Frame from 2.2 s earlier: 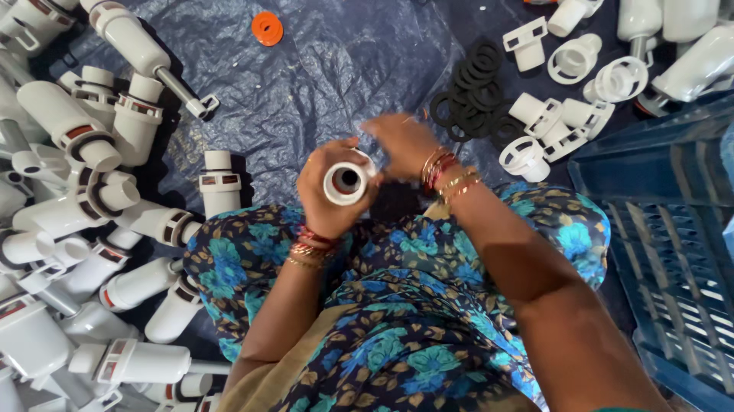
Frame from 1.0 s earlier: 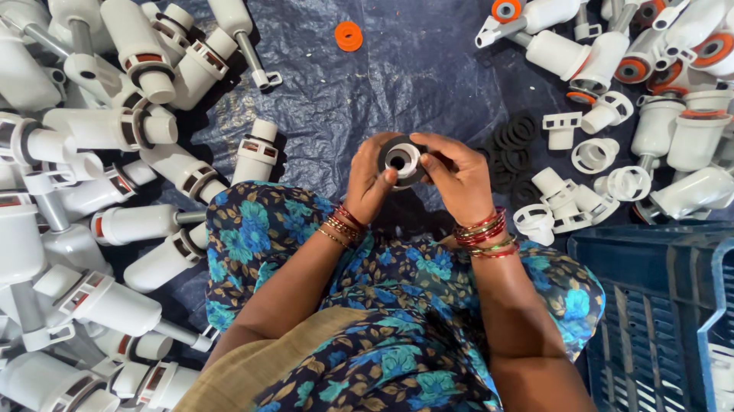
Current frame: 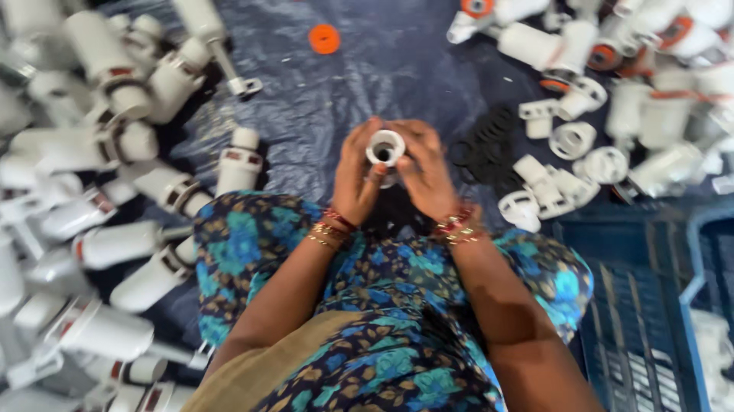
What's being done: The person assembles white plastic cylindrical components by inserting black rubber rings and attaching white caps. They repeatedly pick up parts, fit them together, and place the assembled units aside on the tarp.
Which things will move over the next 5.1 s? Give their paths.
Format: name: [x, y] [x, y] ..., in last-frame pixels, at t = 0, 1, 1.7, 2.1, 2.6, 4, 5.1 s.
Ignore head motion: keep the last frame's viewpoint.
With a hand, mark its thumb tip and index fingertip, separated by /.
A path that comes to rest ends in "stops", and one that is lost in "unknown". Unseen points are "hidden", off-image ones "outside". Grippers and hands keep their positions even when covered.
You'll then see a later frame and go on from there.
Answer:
white valve body with grey stem and orange seal: [530, 46] [529, 37] [457, 90] [453, 137] [403, 148] [384, 140] [388, 135]
white slotted cap: [534, 174] [534, 174] [534, 174] [534, 174] [543, 177] [400, 182] [395, 197]
left hand: [382, 166]/[372, 127] [354, 148]/[343, 113] [378, 161]/[368, 138] [396, 182]/[401, 157] [378, 166]/[367, 147] [391, 179]/[400, 160] [397, 186]/[397, 169]
right hand: [394, 158]/[390, 128] [510, 72]/[530, 55] [455, 101]/[451, 100] [451, 151]/[455, 126] [529, 181]/[551, 161] [430, 179]/[432, 151] [409, 190]/[413, 171]

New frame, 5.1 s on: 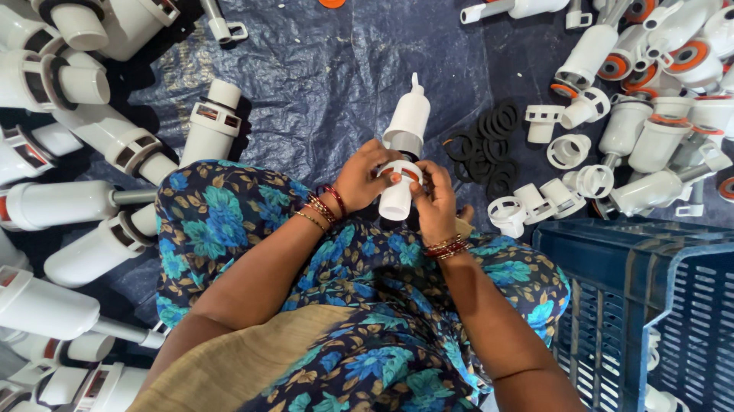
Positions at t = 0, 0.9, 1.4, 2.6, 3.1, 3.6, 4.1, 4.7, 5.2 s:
white valve body with grey stem and orange seal: [407, 124] [410, 126] [411, 129] [407, 129] [403, 120] [409, 122] [406, 114] [407, 131] [397, 164]
white slotted cap: [397, 191] [395, 196] [394, 197] [391, 196] [391, 196] [398, 185] [401, 177] [388, 165] [332, 130]
left hand: [399, 178]/[402, 159] [391, 179]/[404, 163] [395, 181]/[405, 166] [393, 181]/[393, 163] [386, 184]/[395, 164] [394, 178]/[396, 154] [397, 214]/[396, 146] [380, 171]/[386, 135] [294, 114]/[344, 117]
right hand: [410, 184]/[416, 165] [400, 183]/[411, 167] [401, 184]/[411, 168] [402, 187]/[411, 176] [397, 193]/[409, 169] [413, 183]/[421, 162] [416, 177]/[421, 158] [408, 185]/[420, 153] [410, 191]/[420, 156]

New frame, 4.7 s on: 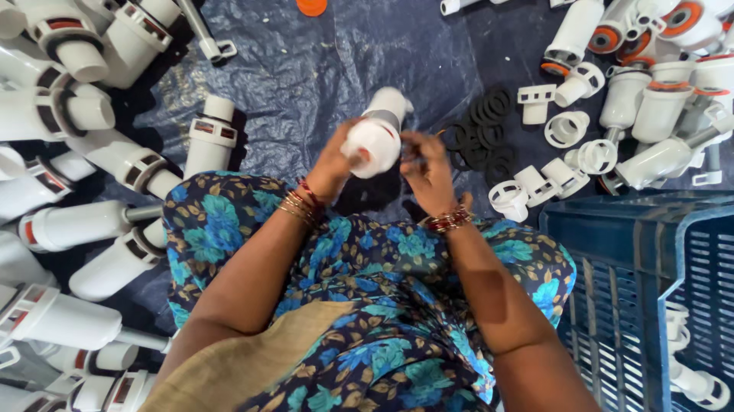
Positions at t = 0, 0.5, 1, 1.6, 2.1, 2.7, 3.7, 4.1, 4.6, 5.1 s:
white valve body with grey stem and orange seal: [385, 112] [383, 147] [359, 146] [366, 155] [369, 165] [375, 168] [384, 175] [387, 175] [388, 202] [393, 204]
white slotted cap: [370, 148] [313, 118] [316, 120] [331, 126] [329, 136] [339, 139] [353, 149] [360, 153] [368, 167] [377, 166]
left hand: [362, 153]/[368, 120] [274, 111]/[324, 108] [323, 115]/[330, 107] [348, 130]/[352, 112] [346, 128]/[346, 118] [357, 134]/[345, 118] [381, 154]/[366, 129] [385, 155]/[369, 130] [396, 192]/[388, 161] [397, 189]/[400, 160]
right hand: [396, 165]/[405, 132] [400, 172]/[405, 135] [364, 176]/[370, 125] [353, 179]/[363, 124] [355, 188]/[374, 129] [359, 194]/[377, 135] [363, 202]/[373, 142] [358, 197]/[376, 138] [370, 239]/[359, 162] [377, 238]/[358, 169]

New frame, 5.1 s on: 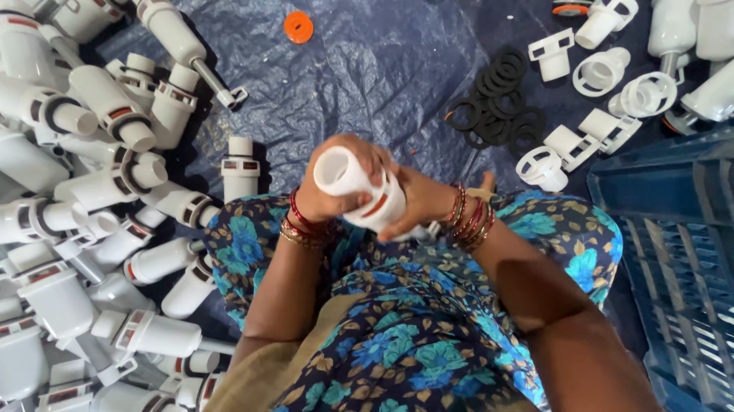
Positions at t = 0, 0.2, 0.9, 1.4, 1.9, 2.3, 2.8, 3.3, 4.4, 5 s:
white valve body with grey stem and orange seal: [384, 208] [384, 180] [386, 194] [379, 180] [385, 181] [391, 195] [375, 163] [367, 171] [379, 157] [361, 131]
white slotted cap: [349, 179] [345, 158] [345, 174] [339, 162] [346, 181] [355, 187] [372, 158] [375, 160] [380, 138] [351, 140]
black rubber ring: [462, 114] [462, 114] [462, 114] [462, 114] [462, 114] [462, 114] [470, 123] [380, 153] hidden hidden
left hand: [374, 196]/[369, 167] [374, 166]/[361, 143] [368, 177]/[356, 152] [354, 159]/[339, 140] [373, 181]/[362, 159] [386, 197]/[375, 173] [392, 169]/[373, 141] [375, 184]/[374, 138] [362, 155]/[366, 115] [371, 148]/[344, 123]
right hand: [382, 243]/[356, 180] [371, 212]/[372, 153] [375, 224]/[365, 165] [363, 205]/[370, 139] [359, 192]/[371, 151] [380, 226]/[369, 167] [460, 146]/[464, 124] [407, 148]/[396, 133] [384, 158]/[381, 114] [420, 138]/[417, 85]

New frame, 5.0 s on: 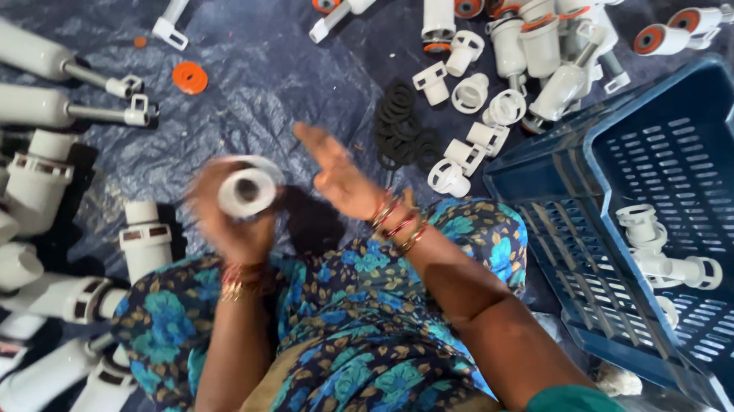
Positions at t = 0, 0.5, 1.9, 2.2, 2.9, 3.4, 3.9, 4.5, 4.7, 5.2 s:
white valve body with grey stem and orange seal: [560, 92] [578, 71] [265, 180] [252, 190] [244, 207] [256, 191] [266, 171] [258, 177] [259, 179] [253, 176]
white slotted cap: [463, 157] [463, 157] [463, 157] [449, 154] [408, 144] [368, 135] [307, 202] [299, 205] stops
left hand: [270, 195]/[236, 177] [224, 155]/[180, 129] [276, 180]/[261, 182] [264, 185]/[237, 192] [255, 197]/[240, 183] [266, 190]/[270, 180] [288, 198]/[296, 180] [283, 198]/[287, 179] [282, 200]/[287, 181] [282, 198]/[278, 180]
right hand: [315, 176]/[300, 129] [541, 74]/[581, 74] [356, 160]/[369, 130] [442, 142]/[464, 130] [459, 147]/[466, 146] [384, 148]/[377, 117] [319, 189]/[311, 175] [310, 193]/[305, 179] [310, 195]/[304, 178] [310, 188]/[305, 174]

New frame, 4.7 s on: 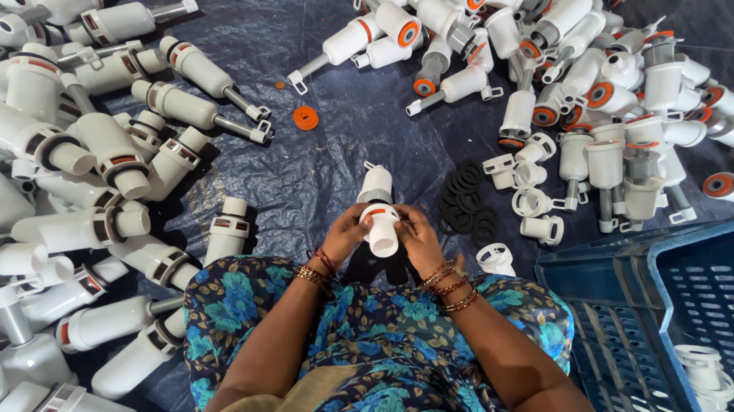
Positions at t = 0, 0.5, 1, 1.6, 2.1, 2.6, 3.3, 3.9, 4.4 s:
white slotted cap: [382, 230] [383, 226] [379, 225] [378, 224] [378, 225] [377, 228] [376, 231] [378, 249] [371, 243]
left hand: [370, 218]/[376, 208] [370, 218]/[370, 204] [370, 214]/[369, 203] [368, 211]/[370, 201] [371, 217]/[372, 205] [368, 215]/[370, 203] [367, 219]/[362, 206] [373, 235]/[374, 219] [369, 229]/[366, 214]
right hand: [395, 222]/[392, 208] [397, 217]/[394, 206] [392, 219]/[394, 208] [392, 216]/[391, 204] [391, 219]/[389, 206] [391, 221]/[388, 207] [386, 223]/[390, 206] [377, 238]/[382, 223] [381, 233]/[384, 216]

